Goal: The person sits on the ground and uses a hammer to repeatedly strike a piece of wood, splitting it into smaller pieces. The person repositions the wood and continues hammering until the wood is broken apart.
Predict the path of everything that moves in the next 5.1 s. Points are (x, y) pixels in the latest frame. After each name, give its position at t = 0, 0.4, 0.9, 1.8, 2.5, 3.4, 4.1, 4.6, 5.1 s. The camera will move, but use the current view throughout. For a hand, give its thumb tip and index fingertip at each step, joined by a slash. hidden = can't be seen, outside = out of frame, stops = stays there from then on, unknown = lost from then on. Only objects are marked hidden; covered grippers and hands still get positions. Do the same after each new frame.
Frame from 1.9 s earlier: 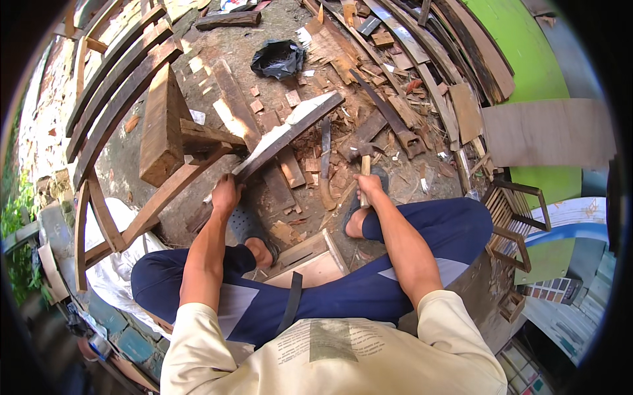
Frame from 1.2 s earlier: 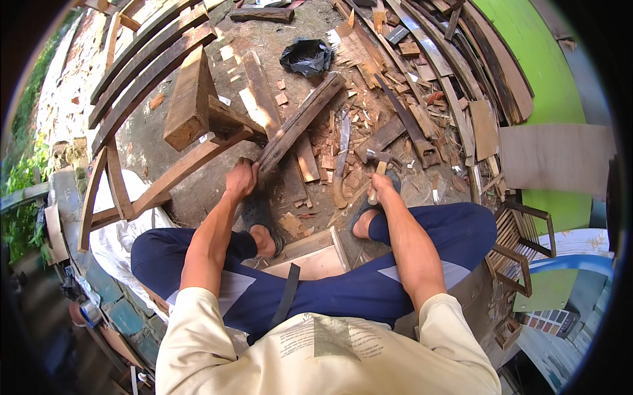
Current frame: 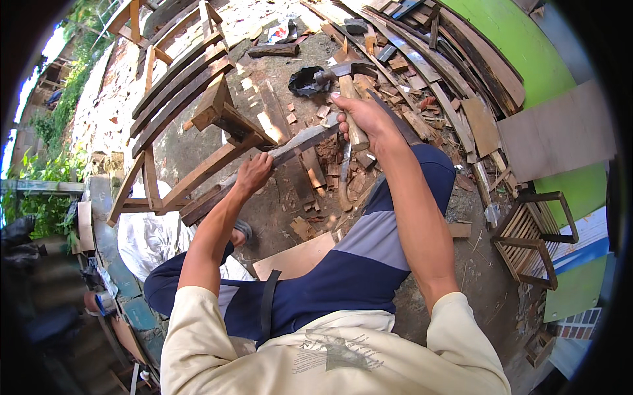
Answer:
claw hammer with wooden handle: (351, 97) (366, 100) (369, 109) (354, 142) (360, 129) (340, 173) (350, 168) (328, 164) (321, 170)
long weathered wooden beam with one white side: (272, 161) (286, 178) (314, 179) (295, 192) (285, 173) (289, 170) (303, 184) (297, 185) (296, 186)
left hand: (269, 171)/(267, 163) (281, 191)/(272, 180) (290, 192)/(286, 192) (232, 221)/(245, 234) (221, 198)/(222, 201) (207, 200)/(210, 205) (242, 214)/(225, 233) (282, 203)/(264, 199) (277, 195)/(265, 199)
right hand: (334, 97)/(335, 107) (352, 100)/(357, 113) (357, 116)/(369, 128) (348, 153)/(362, 160) (352, 142)/(369, 148) (345, 186)/(351, 178) (351, 170)/(355, 170) (340, 157)/(343, 152) (323, 129)/(328, 146)

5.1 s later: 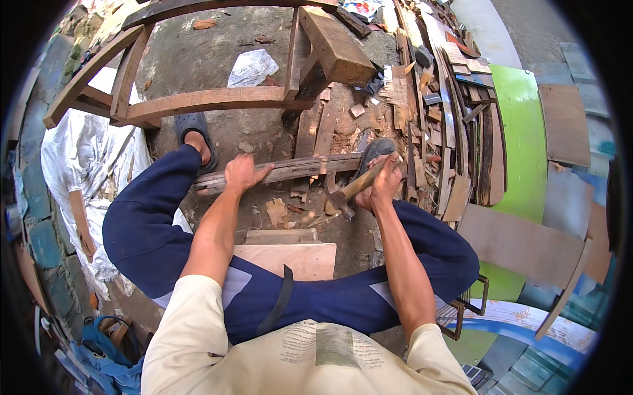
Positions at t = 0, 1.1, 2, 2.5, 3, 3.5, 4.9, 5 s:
claw hammer with wooden handle: (360, 184) (344, 160) (334, 153) (332, 151) (345, 152) (346, 186) (370, 183) (362, 184)
left hand: (273, 167)/(251, 161) (267, 174)/(247, 169) (264, 176)/(245, 173) (261, 175)/(243, 173) (262, 171)/(244, 168) (273, 181)/(272, 159) (271, 186)/(267, 162) (271, 187)/(268, 161)
right hand: (394, 154)/(377, 165) (337, 111)/(338, 134) (318, 112)/(324, 128) (322, 111)/(327, 127) (344, 116)/(348, 125) (357, 180)/(354, 185) (355, 173)/(350, 182) (347, 175)/(343, 183)

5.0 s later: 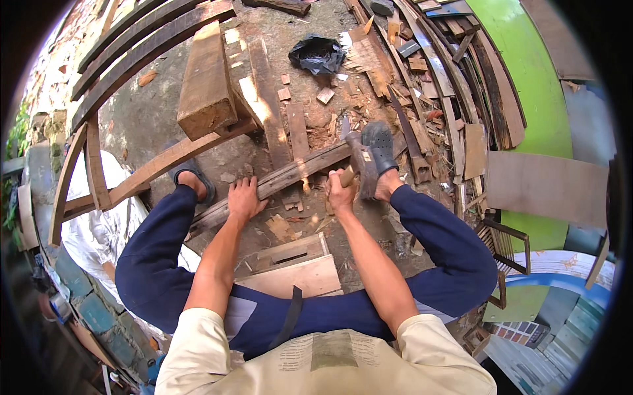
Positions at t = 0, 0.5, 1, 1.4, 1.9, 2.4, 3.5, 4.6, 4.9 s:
claw hammer with wooden handle: (350, 174) (347, 171) (327, 168) (353, 165) (328, 168) (323, 167) (335, 151) (350, 122) (333, 158)
left hand: (265, 201)/(253, 178) (264, 200)/(257, 168) (264, 197)/(257, 161) stops
right hand: (330, 169)/(329, 180) (326, 169)/(329, 179) (320, 167)/(323, 174) (332, 158)/(332, 166) (322, 162)/(323, 169) (312, 168)/(313, 174) (321, 157)/(324, 164) (329, 132)/(331, 140) (322, 154)/(321, 160)

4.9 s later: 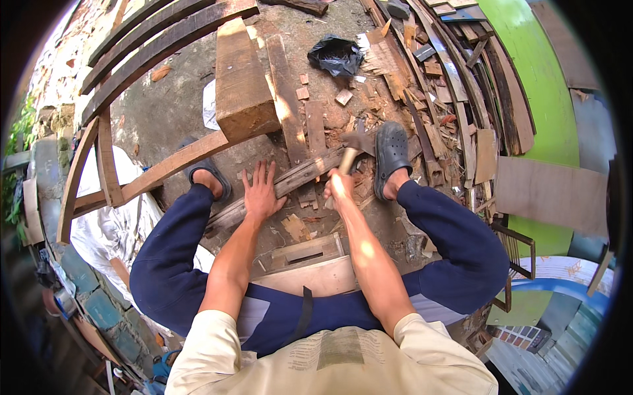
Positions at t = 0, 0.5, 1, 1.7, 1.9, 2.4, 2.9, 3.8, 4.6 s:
claw hammer with wooden handle: (346, 163) (353, 162) (387, 155) (336, 159) (368, 110) (375, 115) (356, 130) (334, 167) (368, 161)
right hand: (335, 159)/(335, 165) (343, 159)/(341, 164) (356, 145)/(356, 156) (329, 167)/(329, 171) (347, 123)/(349, 131) (354, 126)/(356, 133) (338, 143)/(340, 149) (321, 176)/(323, 180) (352, 168)/(354, 171)

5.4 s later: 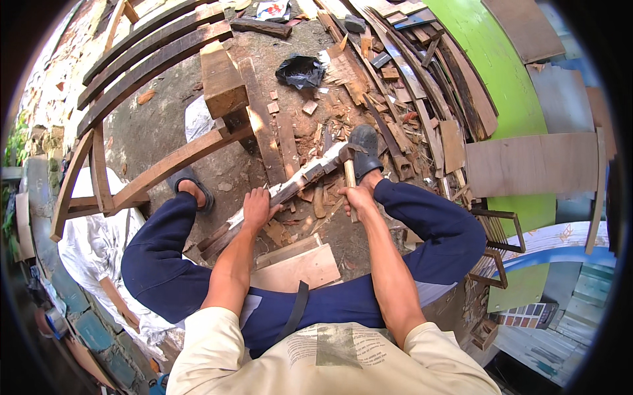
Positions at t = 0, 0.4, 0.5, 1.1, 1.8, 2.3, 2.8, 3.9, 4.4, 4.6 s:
claw hammer with wooden handle: (350, 176) (347, 192) (346, 193) (344, 197) (325, 205) (333, 200) (343, 182) (363, 151) (375, 138) (326, 168)
long weathered wooden beam with one white side: (283, 194) (297, 183) (298, 182) (311, 171) (299, 162) (282, 175) (285, 187) stops
left hand: (280, 206)/(266, 198) (271, 201)/(249, 202) (272, 207)/(252, 204) (285, 212)/(261, 195) (268, 188)/(247, 187) (262, 206)/(257, 182) (269, 214)/(262, 190) (266, 220)/(259, 191) stops
right hand: (339, 191)/(342, 194) (336, 207)/(337, 211) (336, 207)/(337, 212) (333, 208)/(333, 212) (314, 216)/(313, 222) (321, 211)/(326, 219) (330, 189)/(333, 196) (341, 149)/(342, 158) (353, 135)/(353, 144) (310, 177)/(312, 181)

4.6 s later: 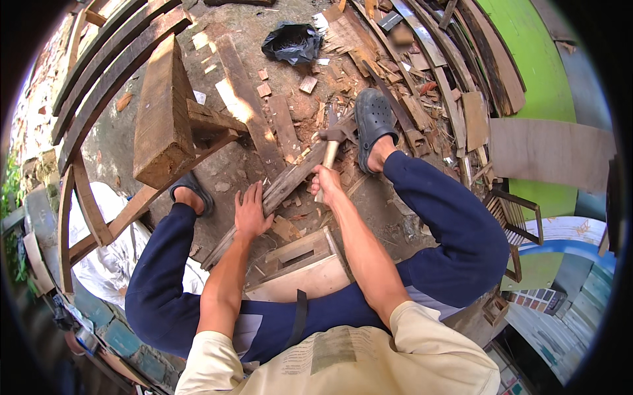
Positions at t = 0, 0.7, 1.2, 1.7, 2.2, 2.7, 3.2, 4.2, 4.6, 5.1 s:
claw hammer with wooden handle: (330, 156) (343, 121) (336, 133) (343, 135) (410, 80) (393, 98) (374, 130) (384, 118) (397, 68) (396, 74)
right hand: (313, 168)/(315, 172) (328, 137)/(330, 142) (325, 150)/(328, 156) (342, 150)/(344, 158) (385, 83)/(384, 100) (376, 110)/(378, 121) (357, 131)/(358, 137) (356, 123)/(356, 131) (371, 77)/(373, 88) (375, 87)/(376, 94)

